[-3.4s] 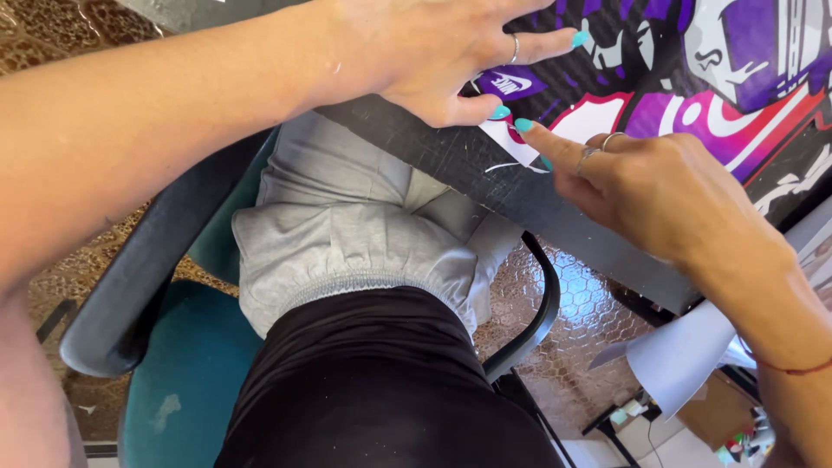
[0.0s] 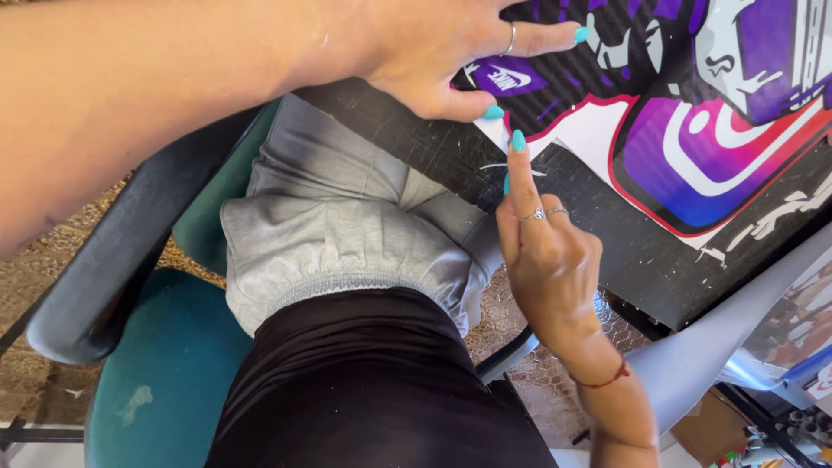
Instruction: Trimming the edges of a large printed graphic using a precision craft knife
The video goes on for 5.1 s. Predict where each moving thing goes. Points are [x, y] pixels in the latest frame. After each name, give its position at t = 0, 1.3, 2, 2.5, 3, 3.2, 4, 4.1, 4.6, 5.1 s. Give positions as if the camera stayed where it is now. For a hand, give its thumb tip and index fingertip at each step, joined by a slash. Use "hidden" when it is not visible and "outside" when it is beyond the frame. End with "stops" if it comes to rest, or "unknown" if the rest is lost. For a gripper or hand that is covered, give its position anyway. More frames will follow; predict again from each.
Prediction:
large printed sneaker graphic: [702, 85] [698, 65] [707, 54] [721, 48] [764, 48] [812, 33] [566, 64] [572, 60] [564, 61] [560, 59]
red craft knife: hidden hidden hidden hidden [605, 169] [620, 245] [636, 233] stops
left hand: [489, 105]/[571, 30] [488, 115]/[578, 39] [488, 113]/[576, 42] [488, 112]/[573, 42] [488, 115]/[587, 44] [534, 145]/[609, 53] [625, 202]/[692, 149] [627, 198]/[694, 147] [626, 195]/[688, 144] [625, 191]/[686, 142]
right hand: [515, 188]/[523, 147] [545, 196]/[526, 151] [549, 203]/[534, 159] [569, 205]/[543, 160] [628, 215]/[625, 182] [609, 260]/[634, 221] [629, 233]/[654, 204] stops

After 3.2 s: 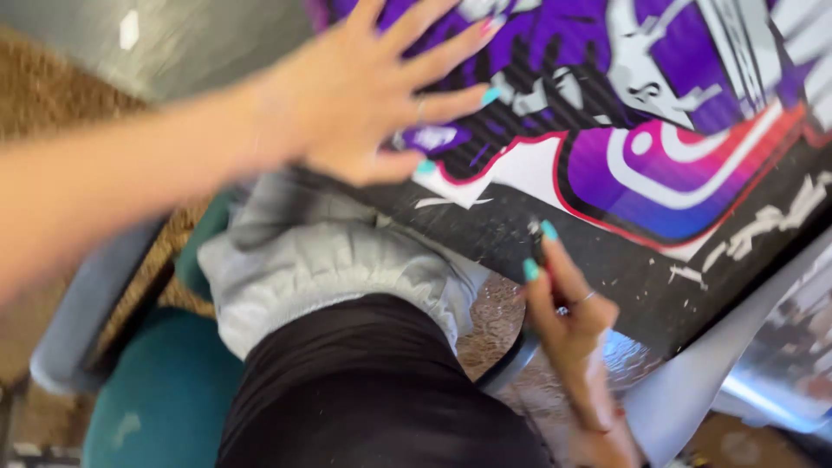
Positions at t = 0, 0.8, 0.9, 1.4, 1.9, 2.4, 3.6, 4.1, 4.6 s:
large printed sneaker graphic: [637, 78] [467, 107] [473, 104] [469, 104] [466, 103] [465, 104] [457, 98] [447, 93] [518, 90]
red craft knife: [542, 260] [573, 250] [575, 249] [572, 245] [575, 245] [575, 212] [571, 222] [674, 253] [620, 248]
left hand: [434, 173]/[494, 98] [548, 221]/[600, 172] [550, 217]/[602, 171] [550, 215]/[598, 168] [549, 211]/[595, 167] [551, 210]/[601, 163] [546, 210]/[597, 162] [594, 220]/[643, 162] [616, 209]/[664, 179]
right hand: [535, 273]/[552, 238] [568, 250]/[586, 223] [570, 249]/[586, 222] [568, 248]/[582, 220] [570, 248]/[584, 219] [567, 248]/[586, 214] [563, 258]/[583, 221] [664, 272]/[684, 239] [611, 255]/[639, 227]

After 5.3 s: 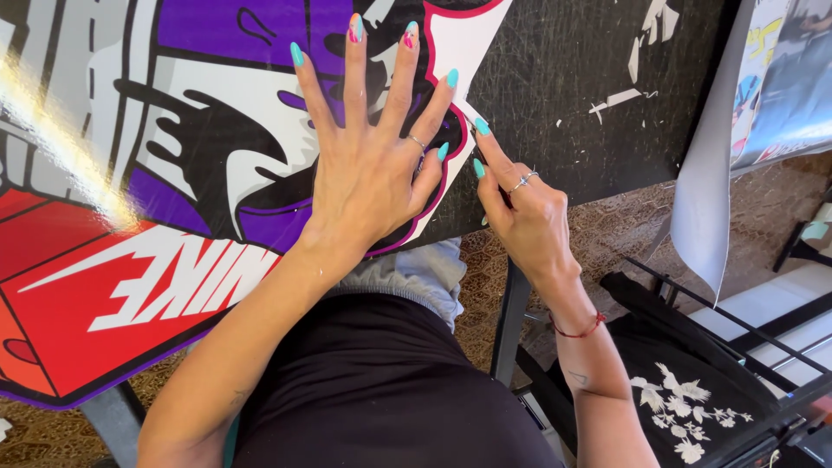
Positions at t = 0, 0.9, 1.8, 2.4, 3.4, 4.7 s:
large printed sneaker graphic: [195, 143] [197, 149] [183, 139] [183, 138] [176, 133] [176, 157]
red craft knife: [486, 166] [467, 128] [462, 130] [463, 134] [464, 143] [533, 125]
left hand: [433, 141]/[452, 76] [433, 147]/[455, 86] [427, 138]/[447, 78] [425, 137]/[446, 79] [426, 143]/[446, 81] [478, 91]/[504, 33]
right hand: [489, 171]/[483, 133] [486, 170]/[480, 125] [485, 180]/[478, 131] [481, 186]/[479, 136] [475, 196]/[479, 147] [532, 123]/[519, 72]

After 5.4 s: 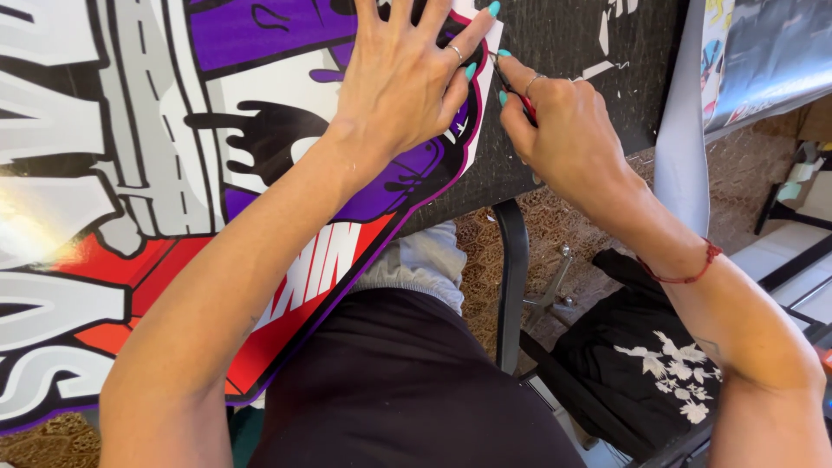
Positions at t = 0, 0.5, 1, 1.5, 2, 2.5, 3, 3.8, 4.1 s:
large printed sneaker graphic: [182, 156] [145, 135] [184, 142] [214, 330] [263, 156] outside outside [37, 139] [37, 139]
red craft knife: [517, 96] [530, 135] [608, 225] [591, 278] [624, 228] outside outside hidden hidden
left hand: [460, 66]/[486, 11] [475, 76]/[504, 18] [480, 137]/[514, 85] [440, 291]/[436, 263] [425, 287]/[455, 266] unknown
right hand: [519, 102]/[502, 67] [519, 132]/[507, 89] [559, 215]/[589, 178] [571, 260]/[579, 226] [593, 227]/[600, 199] [597, 1]/outside outside [631, 184]/[716, 99] [728, 247]/[758, 143]

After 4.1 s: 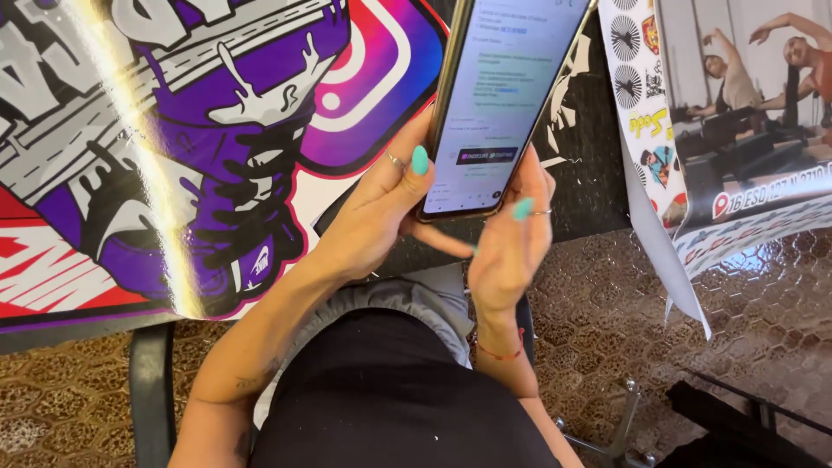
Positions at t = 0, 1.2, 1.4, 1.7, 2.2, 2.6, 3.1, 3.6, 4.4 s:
smartphone in clear case: [501, 97] [498, 115] [500, 115] [489, 115] [507, 115] [492, 110] [472, 110] stops
left hand: [432, 163]/[445, 102] [447, 193]/[455, 156] [431, 197]/[449, 153] [442, 182]/[451, 148] [448, 205]/[460, 153] [432, 217]/[450, 151] [410, 219]/[433, 149] [426, 197]/[437, 149] [436, 177]/[442, 147]
right hand: [515, 199]/[529, 144] [528, 212]/[530, 137] [493, 208]/[524, 134] [491, 211]/[526, 133] [507, 192]/[534, 131] [493, 197]/[523, 127] [471, 212]/[507, 129] [476, 215]/[507, 130] [487, 193]/[508, 131]

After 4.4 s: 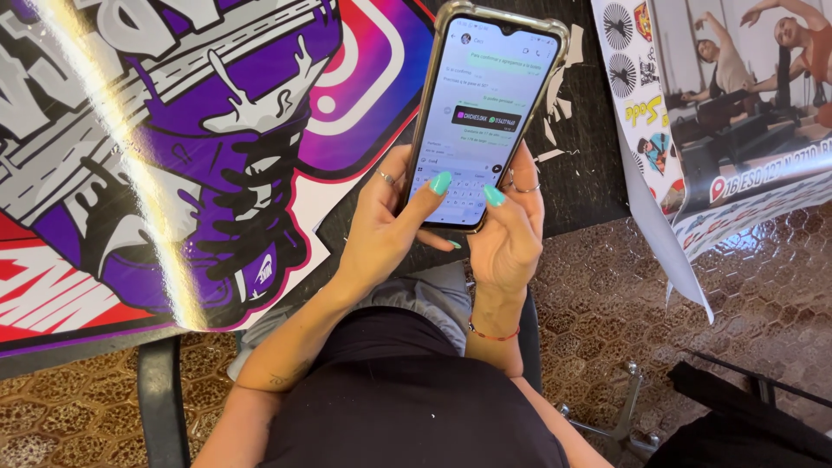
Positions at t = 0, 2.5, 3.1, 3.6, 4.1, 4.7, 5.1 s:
large printed sneaker graphic: [169, 124] [169, 124] [169, 124] [169, 124] [108, 224] [180, 190] [220, 188]
red craft knife: hidden hidden [522, 187] [462, 118] [503, 120] [405, 164] [432, 137]
smartphone in clear case: [484, 120] [828, 271] hidden hidden hidden hidden hidden
right hand: [493, 195]/[512, 133] [782, 222]/outside [678, 293]/[728, 292] [477, 118]/[490, 101] [526, 125]/[523, 113] [439, 174]/[427, 174] [470, 139]/[470, 113]

